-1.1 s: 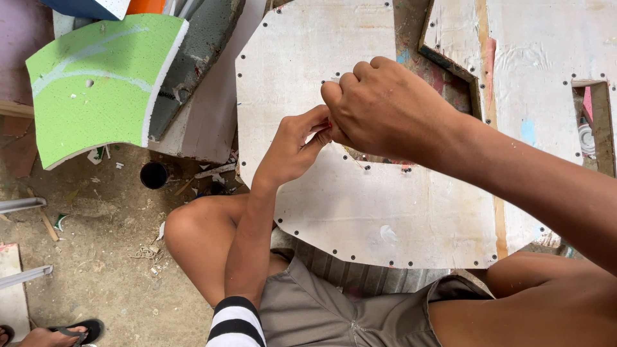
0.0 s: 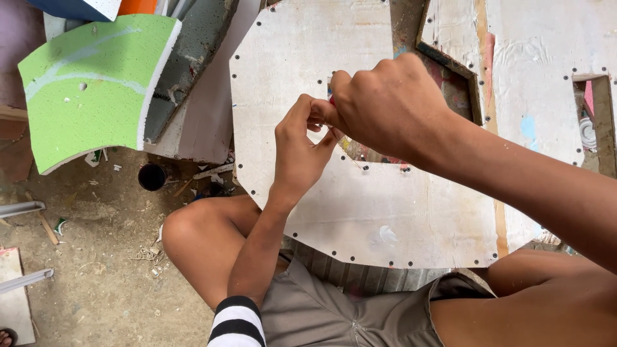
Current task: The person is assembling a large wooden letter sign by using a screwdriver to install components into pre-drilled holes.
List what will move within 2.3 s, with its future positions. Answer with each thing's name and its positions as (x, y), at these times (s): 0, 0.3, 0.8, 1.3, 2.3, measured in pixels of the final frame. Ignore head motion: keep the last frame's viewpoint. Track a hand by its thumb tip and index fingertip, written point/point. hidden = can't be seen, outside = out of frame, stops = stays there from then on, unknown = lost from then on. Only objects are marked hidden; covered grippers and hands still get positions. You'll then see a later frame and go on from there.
red-handled screwdriver: (333, 100) (333, 105) (335, 113) (336, 121) (346, 101)
left hand: (334, 126)/(328, 124) (327, 123)/(328, 133) (333, 122)/(321, 111) (332, 124)/(338, 125) (345, 121)/(325, 128)
right hand: (311, 105)/(366, 106) (316, 106)/(361, 106) (361, 121)/(328, 115) (369, 117)/(343, 120) (336, 110)/(364, 102)

